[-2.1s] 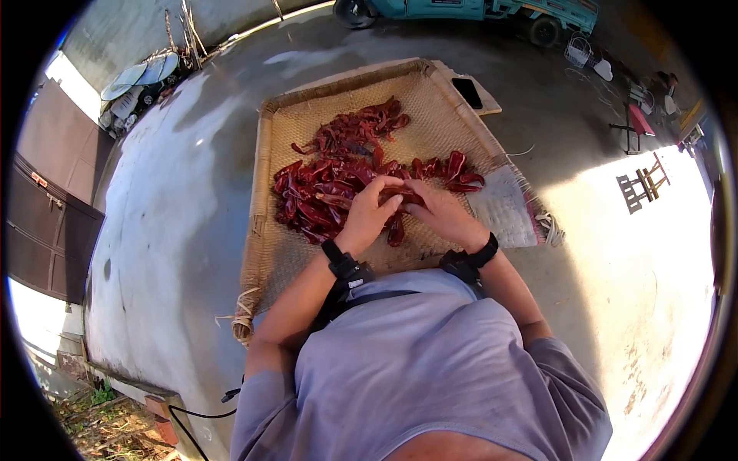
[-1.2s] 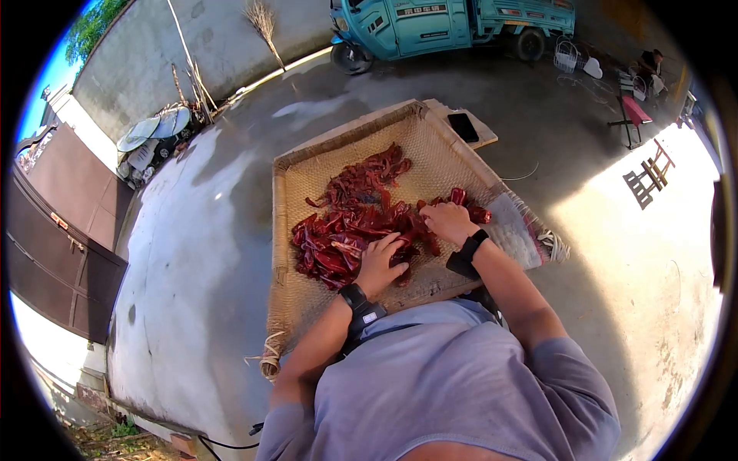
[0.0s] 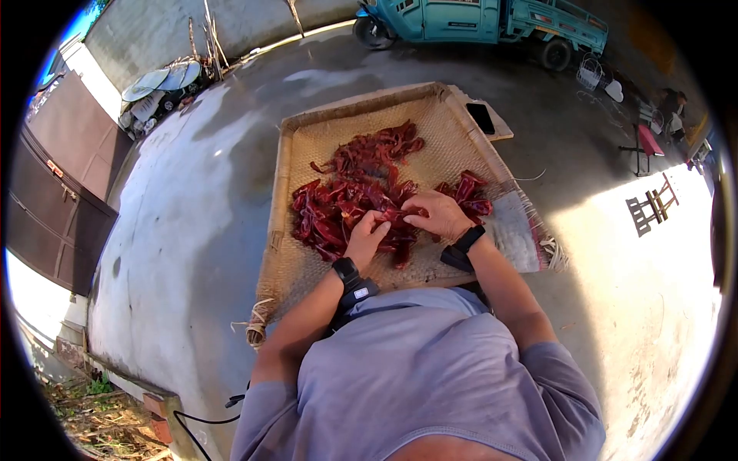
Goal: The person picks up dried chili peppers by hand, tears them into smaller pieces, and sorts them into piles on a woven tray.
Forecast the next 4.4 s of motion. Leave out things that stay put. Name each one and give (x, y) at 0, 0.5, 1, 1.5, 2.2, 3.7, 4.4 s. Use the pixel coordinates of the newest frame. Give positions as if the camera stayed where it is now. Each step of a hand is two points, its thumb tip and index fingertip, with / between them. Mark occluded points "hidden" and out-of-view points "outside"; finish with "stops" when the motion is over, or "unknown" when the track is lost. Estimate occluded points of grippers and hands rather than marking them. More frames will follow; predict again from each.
broad dried red chili piece: (395, 216) (459, 169) (426, 173) stops
left hand: (388, 224)/(386, 221) (395, 236)/(393, 208) (394, 241)/(397, 212) (392, 226)/(390, 215) (401, 243)/(405, 229) (399, 239)/(402, 223) (401, 246)/(403, 232)
right hand: (409, 217)/(410, 206) (463, 176)/(466, 173) (424, 214)/(420, 197) (444, 179)/(451, 164) (468, 188)/(469, 178) (467, 195)/(466, 186) (462, 182)/(461, 178)

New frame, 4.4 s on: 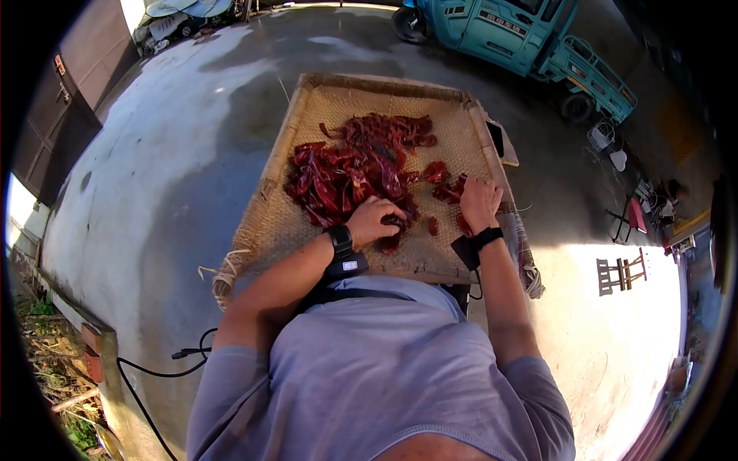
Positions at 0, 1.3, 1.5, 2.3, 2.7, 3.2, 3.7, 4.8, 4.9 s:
glossy dried red chili piece: hidden hidden (408, 187) (440, 195) (451, 200) (424, 209) (466, 205) hidden hidden
long dried red chili pepper: hidden hidden hidden hidden hidden hidden (422, 217) (407, 212) (408, 210)
left hand: (396, 232)/(401, 219) (396, 224)/(402, 216) (396, 223)/(400, 216) (392, 196)/(388, 191) (395, 204)/(388, 210) (396, 211)/(391, 213) (395, 213)/(393, 215) (395, 203)/(398, 198) (395, 202)/(397, 200)
right hand: (469, 190)/(469, 186) (422, 187)/(402, 163) (419, 191)/(406, 171) (431, 202)/(432, 190) (443, 207)/(441, 192) (417, 220)/(411, 205) (467, 207)/(471, 196) (417, 227)/(420, 224) (424, 220)/(424, 214)

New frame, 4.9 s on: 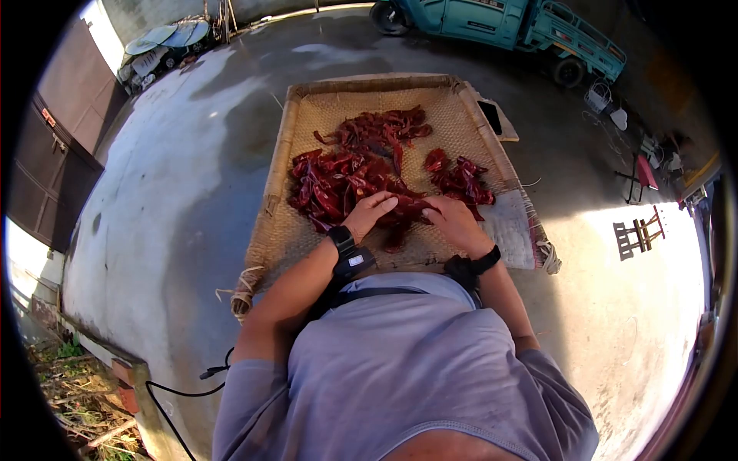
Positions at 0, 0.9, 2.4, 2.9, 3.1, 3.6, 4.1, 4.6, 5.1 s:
dried red chili pepper: hidden hidden hidden hidden hidden hidden (396, 201) (401, 199) (442, 181)
left hand: (395, 198)/(398, 195) (404, 229)/(407, 222) (391, 213)/(392, 196) (389, 222)/(411, 207) (388, 224)/(406, 213) (389, 225)/(402, 223) (388, 217)/(397, 208) (390, 214)/(401, 191) (390, 213)/(397, 188)
right hand: (426, 212)/(426, 205) (390, 172)/(394, 166) (415, 186)/(414, 171) (438, 171)/(434, 154) (416, 190)/(405, 172) (465, 167)/(455, 157) (434, 194)/(430, 183) (416, 204)/(416, 187) (454, 179)/(455, 170)

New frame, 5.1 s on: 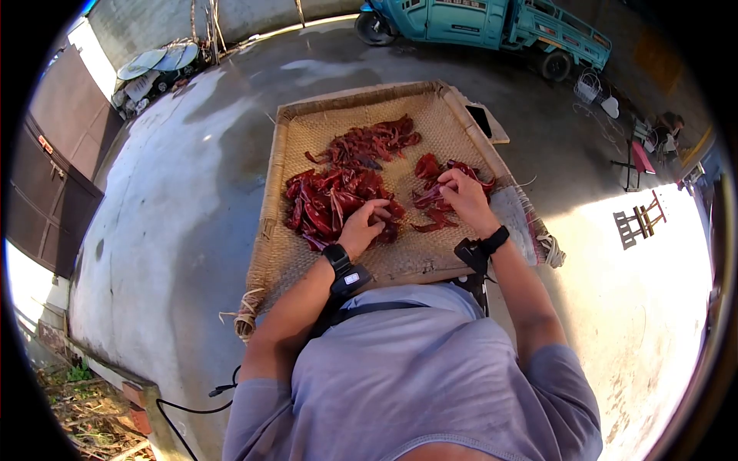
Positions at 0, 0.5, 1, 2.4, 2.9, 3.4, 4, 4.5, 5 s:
bright red dried chili pepper: hidden (391, 207) (440, 187) hidden hidden hidden hidden hidden hidden
dark red dried chili pepper: hidden hidden hidden (396, 222) (465, 182) hidden hidden hidden hidden
dried red chili pepper: hidden hidden hidden hidden hidden hidden hidden (385, 210) (369, 201)
left hand: (383, 227)/(388, 202) (384, 228)/(384, 199) (383, 227)/(385, 214) (377, 213)/(381, 199) (381, 227)/(382, 201) (381, 230)/(383, 219) (380, 229)/(384, 215) (369, 209)/(375, 200) (354, 177)/(368, 177)
right hand: (443, 188)/(443, 180) (406, 214)/(403, 200) (456, 183)/(455, 180) (409, 224)/(403, 210) (468, 189)/(466, 170) (415, 217)/(410, 213) (394, 209)/(390, 202) (404, 222)/(388, 214) (374, 219)/(369, 200)

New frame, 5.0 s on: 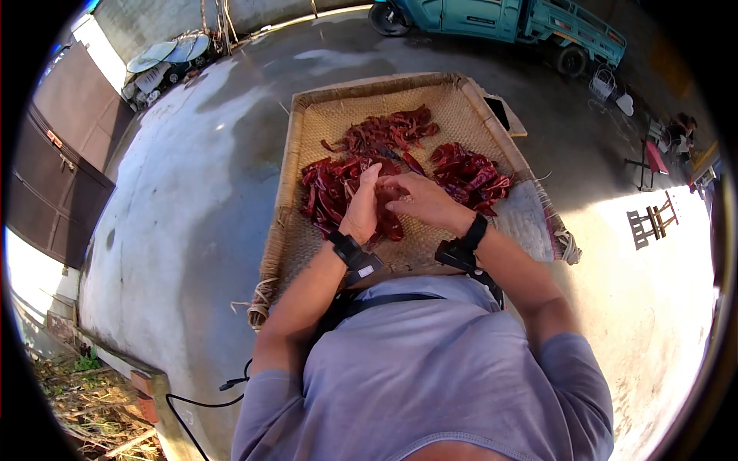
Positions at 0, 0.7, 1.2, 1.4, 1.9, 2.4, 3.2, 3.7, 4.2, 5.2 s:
dried red chili pepper: (389, 191) (439, 182) hidden hidden hidden hidden hidden hidden hidden hidden
dried red chili pepper: hidden hidden hidden (397, 220) (406, 199) (419, 167) hidden hidden hidden hidden
left hand: (373, 166)/(387, 166) (389, 219)/(395, 198) (400, 227)/(402, 208) (399, 238)/(401, 224) (394, 198)/(391, 188) (378, 229)/(388, 211) (392, 209)/(392, 179) (382, 190)/(383, 175) (388, 184)/(397, 177) (408, 217)/(413, 197)
right hand: (394, 209)/(388, 190) (437, 194)/(433, 180) (448, 170)/(441, 162) (465, 150)/(463, 140) (414, 212)/(408, 198) (425, 179)/(422, 165) (440, 171)/(434, 156) (474, 186)/(477, 176) (454, 195)/(455, 177) (488, 179)/(506, 155)

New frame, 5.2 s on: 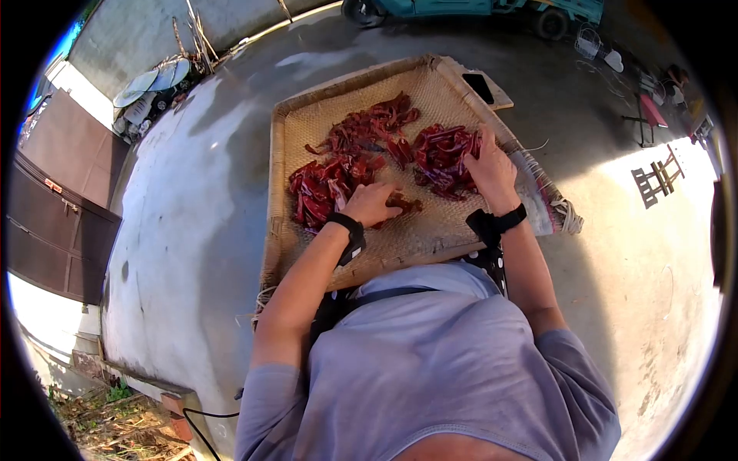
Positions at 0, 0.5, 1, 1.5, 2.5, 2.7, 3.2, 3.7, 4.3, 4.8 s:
dried red chili pepper: (402, 204) (408, 201) (381, 212) (401, 189) (416, 189) (463, 164) hidden hidden hidden hidden
slender dried red chili pepper: hidden hidden hidden hidden hidden hidden hidden (395, 175) (402, 196) (419, 190)
left hand: (395, 209)/(398, 188) (401, 208)/(404, 195) (366, 219)/(380, 202) (404, 200)/(401, 190) (417, 199)/(415, 194) (395, 208)/(395, 198) (385, 179)/(374, 171) (382, 193)/(391, 188) (388, 186)/(388, 180) (411, 192)/(413, 185)
right hand: (470, 158)/(485, 130) (434, 191)/(430, 169) (496, 151)/(501, 138) (411, 190)/(408, 182) (419, 192)/(416, 183) (456, 164)/(455, 159) (467, 169)/(468, 163) (436, 180)/(434, 166) (486, 174)/(486, 159) (438, 187)/(436, 169)

